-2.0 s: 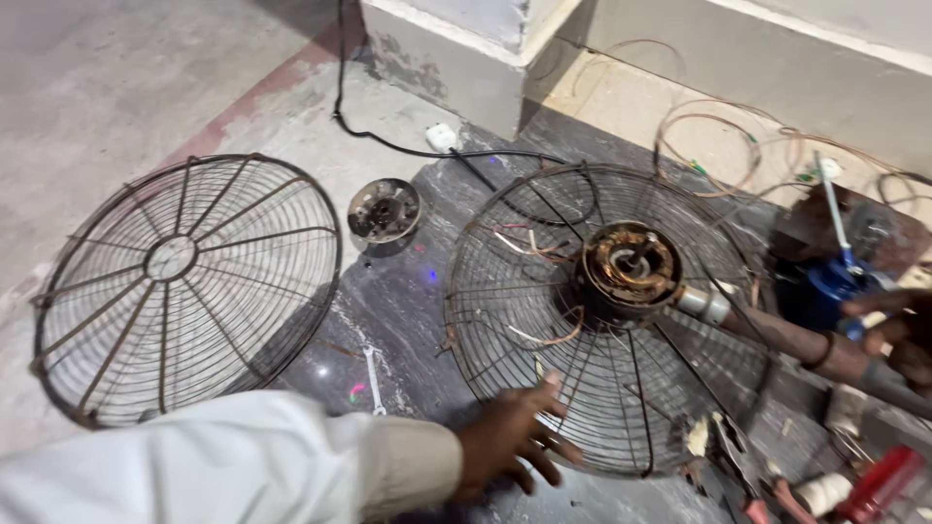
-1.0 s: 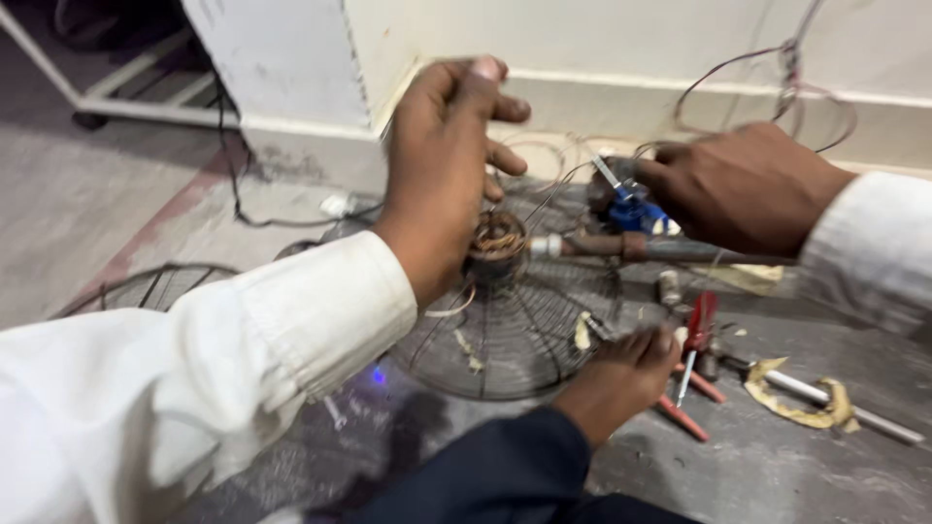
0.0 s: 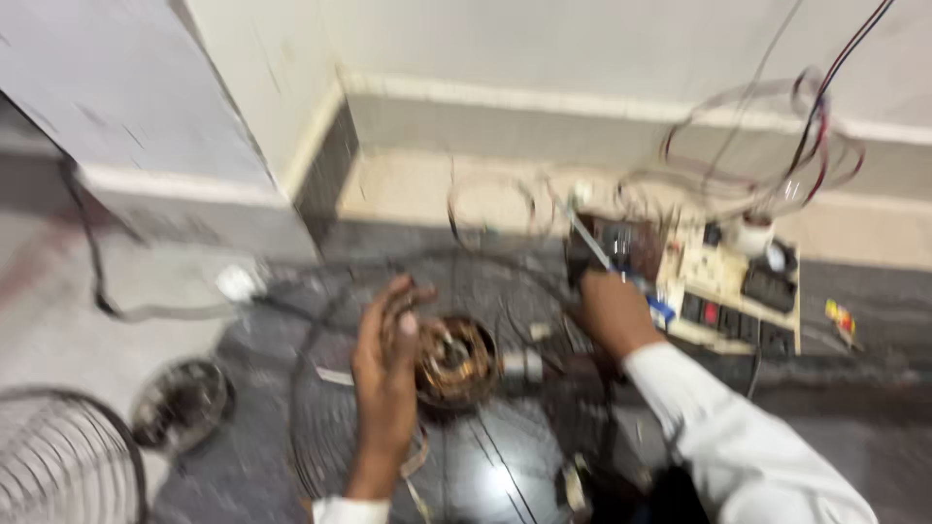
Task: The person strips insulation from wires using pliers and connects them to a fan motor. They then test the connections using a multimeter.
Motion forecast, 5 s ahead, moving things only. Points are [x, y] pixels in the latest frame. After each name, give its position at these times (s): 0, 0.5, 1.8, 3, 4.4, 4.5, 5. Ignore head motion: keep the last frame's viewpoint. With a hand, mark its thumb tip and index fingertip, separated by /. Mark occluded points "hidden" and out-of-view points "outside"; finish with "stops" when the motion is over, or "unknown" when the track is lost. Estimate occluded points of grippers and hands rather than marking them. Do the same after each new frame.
pliers with red handles: hidden hidden hidden hidden [626, 430] [647, 444] [553, 441]
thin red wire: hidden hidden [464, 385] [449, 403] hidden hidden hidden
white and orange insulation sleeve: hidden hidden [477, 329] [448, 378] [540, 398] [539, 376] [458, 432]
left hand: [404, 307]/[404, 273] [461, 335]/[453, 288] [454, 379]/[454, 424] [426, 388]/[440, 371] [548, 416]/[563, 367] [538, 409]/[558, 364] [445, 421]/[463, 365]
right hand: [560, 300]/[576, 284] [547, 268]/[553, 269] [495, 271]/[488, 264] [475, 408]/[470, 395] [624, 446]/[637, 421] [618, 416]/[624, 390] [568, 379]/[551, 375]

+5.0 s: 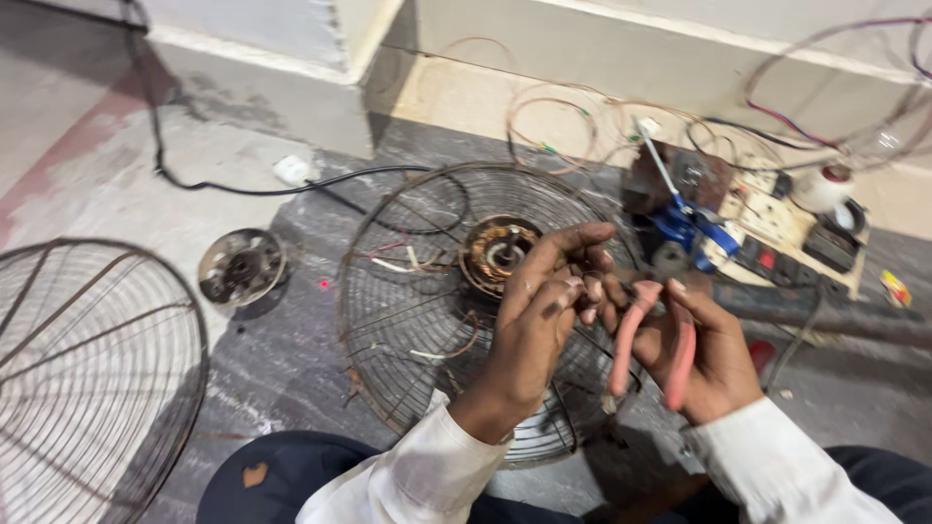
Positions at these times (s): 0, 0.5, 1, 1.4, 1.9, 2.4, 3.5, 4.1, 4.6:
pliers with red handles: [658, 313] [669, 302] [703, 282] [771, 278] [731, 285] [702, 291] [572, 322] [574, 325] [561, 325]
thin red wire: hidden hidden [554, 335] [595, 283] [529, 255] [483, 219] [410, 179] [416, 181] [412, 193]
white and orange insulation sleeve: [580, 285] [581, 289] [612, 331] [689, 296] [628, 311] [585, 290] [503, 247] stops
left hand: [570, 274]/[597, 228] [568, 283]/[579, 242] [573, 284]/[566, 251] [660, 356]/[652, 342] [620, 307]/[643, 318] [594, 283]/[604, 291] [522, 239]/[533, 260] [525, 241]/[532, 259] [521, 243]/[525, 263]
right hand: [661, 287]/[643, 285] [620, 324]/[628, 293] [641, 293]/[650, 282] [718, 270]/[723, 259] [668, 293]/[678, 279] [653, 302]/[660, 291] [579, 397]/[551, 344] [580, 398]/[559, 341] [573, 391]/[559, 353]

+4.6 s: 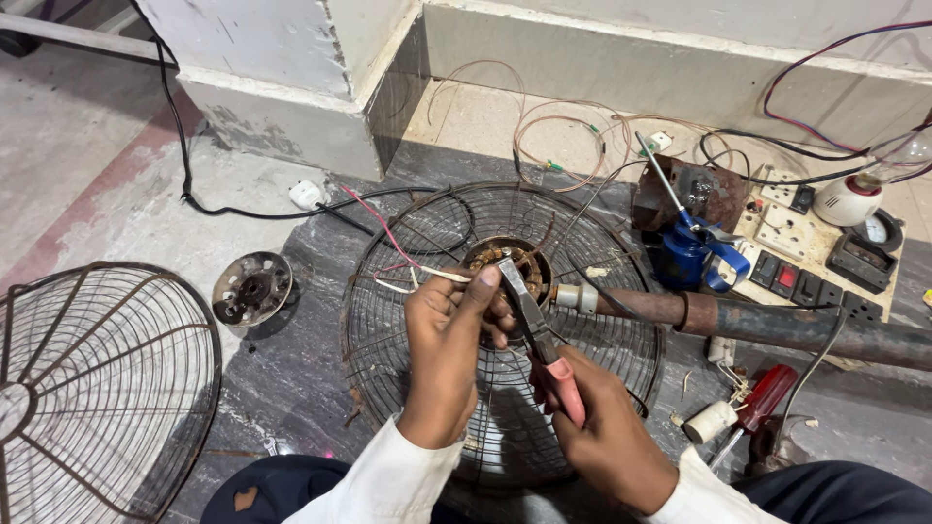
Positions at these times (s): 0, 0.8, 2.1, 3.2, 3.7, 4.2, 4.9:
pliers with red handles: [548, 349] [558, 338] [550, 349] [557, 349] [563, 351] [562, 353] [557, 296]
thin red wire: [382, 223] [363, 215] [342, 207] [342, 167] [347, 146] [366, 135] [296, 78]
white and orange insulation sleeve: [473, 279] [459, 271] [458, 278] [455, 281] [457, 281] [435, 275] [418, 225]
left hand: [492, 269]/[500, 288] [475, 262]/[486, 279] [479, 267]/[482, 284] [491, 267]/[504, 284] [502, 274]/[508, 285] [478, 266]/[486, 300] [479, 212]/[488, 231]
right hand: [560, 418]/[544, 379] [560, 419]/[531, 359] [562, 417]/[532, 348] [566, 411]/[539, 352] [574, 409]/[547, 356] [567, 414]/[540, 348] [564, 356]/[535, 293]

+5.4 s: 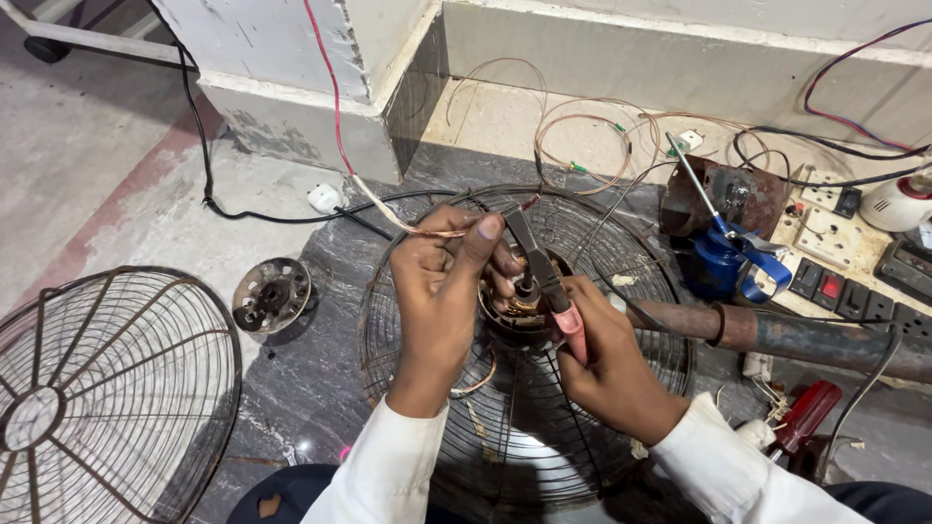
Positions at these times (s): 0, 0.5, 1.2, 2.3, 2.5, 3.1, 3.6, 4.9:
pliers with red handles: [556, 298] [555, 294] [562, 294] [545, 281] [556, 278] [588, 274] [640, 251] [621, 261]
thin red wire: [332, 80] [350, 94] [332, 93] [374, 52] [394, 141] [605, 146] [677, 130] [710, 216]
white and orange insulation sleeve: [434, 234] [434, 232] [434, 237] [429, 217] [439, 205] [512, 207] [543, 216] [617, 285]
left hand: [488, 220]/[498, 235] [489, 221]/[494, 239] [486, 223]/[505, 225] [480, 212]/[482, 227] [481, 214]/[494, 240] [509, 243]/[502, 254] [515, 263]/[513, 264] [583, 315]/[569, 324]
right hand: [569, 347]/[537, 296] [562, 343]/[538, 301] [571, 345]/[541, 297] [555, 339]/[530, 293] [559, 337]/[539, 281] [582, 337]/[558, 281] [604, 285]/[603, 256] [600, 289]/[595, 282]

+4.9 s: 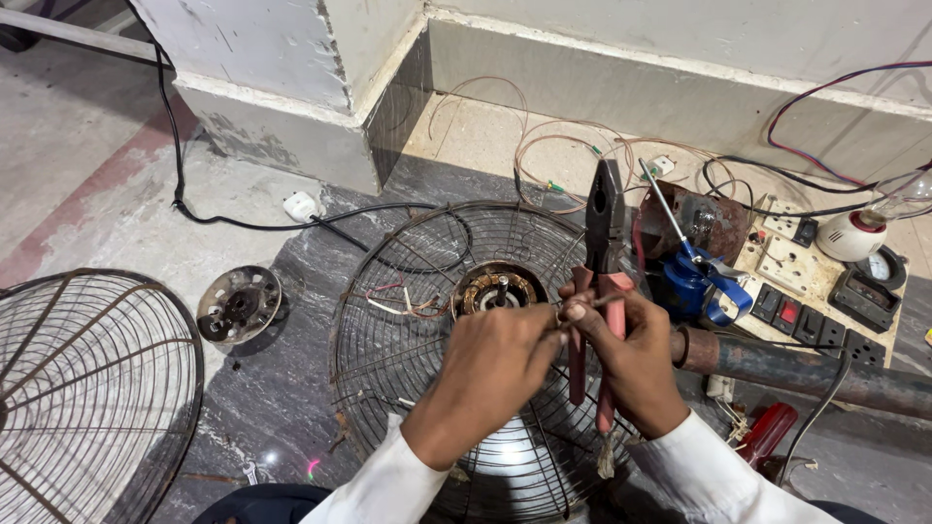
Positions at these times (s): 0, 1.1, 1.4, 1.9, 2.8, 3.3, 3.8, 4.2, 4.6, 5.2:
pliers with red handles: [599, 279] [542, 315] [538, 313] [538, 323] [531, 329] [538, 328] [535, 333] [545, 333] [545, 328] [568, 316]
thin red wire: [684, 240] [593, 237] [610, 256] [572, 264] [615, 249] [628, 243] [616, 247] [634, 241] [623, 236] [592, 198]
white and orange insulation sleeve: [594, 303] [488, 230] [496, 230] [475, 232] [488, 233] [503, 238] [497, 236] [513, 239] [501, 238] [474, 231]
left hand: [560, 331]/[546, 340] [474, 250]/[487, 242] [478, 254]/[490, 246] [461, 244]/[477, 236] [466, 251]/[478, 254] [481, 255]/[493, 255] [476, 260]/[481, 256] [487, 263]/[499, 247] [485, 259]/[499, 239] [460, 245]/[483, 256]
right hand: [577, 307]/[573, 299] [550, 365]/[531, 319] [552, 369]/[531, 329] [550, 380]/[526, 326] [538, 386]/[514, 323] [544, 378]/[526, 337] [544, 390]/[518, 342] [543, 382]/[526, 355] [541, 393]/[522, 358] [571, 371]/[557, 342]

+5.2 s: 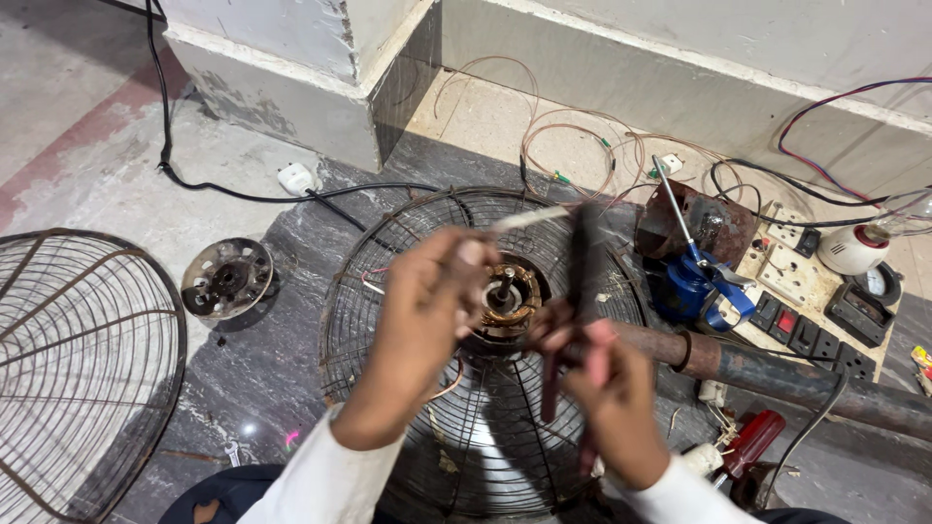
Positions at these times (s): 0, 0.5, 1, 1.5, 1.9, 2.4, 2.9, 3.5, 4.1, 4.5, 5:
pliers with red handles: [580, 320] [486, 461] [495, 496] outside stops
thin red wire: [619, 199] [198, 134] [525, 108] [672, 295] [861, 244] [743, 248] [695, 257] [668, 258] [589, 272] [607, 332] [556, 337]
white and orange insulation sleeve: [495, 229] [377, 200] [473, 250] [621, 326] [647, 358] [427, 340] [169, 318] stops
left hand: [474, 239]/[497, 252] [397, 210]/[416, 201] [492, 261]/[506, 271] [618, 355]/[601, 363] [615, 371]/[607, 395] [148, 213]/[141, 220] [410, 230]/[422, 217] [513, 268]/[525, 266] [520, 281]/[526, 280] [536, 294]/[544, 296] [534, 290]/[534, 280]
right hand: [576, 375]/[565, 345] [498, 488]/[482, 459] [506, 444]/[509, 433] [675, 264]/[634, 285] [886, 210]/[830, 238] [785, 221]/[731, 237] [737, 249]/[684, 242] [710, 264]/[659, 243] [608, 353]/[556, 312] [587, 335]/[580, 314] [563, 344]/[547, 329]

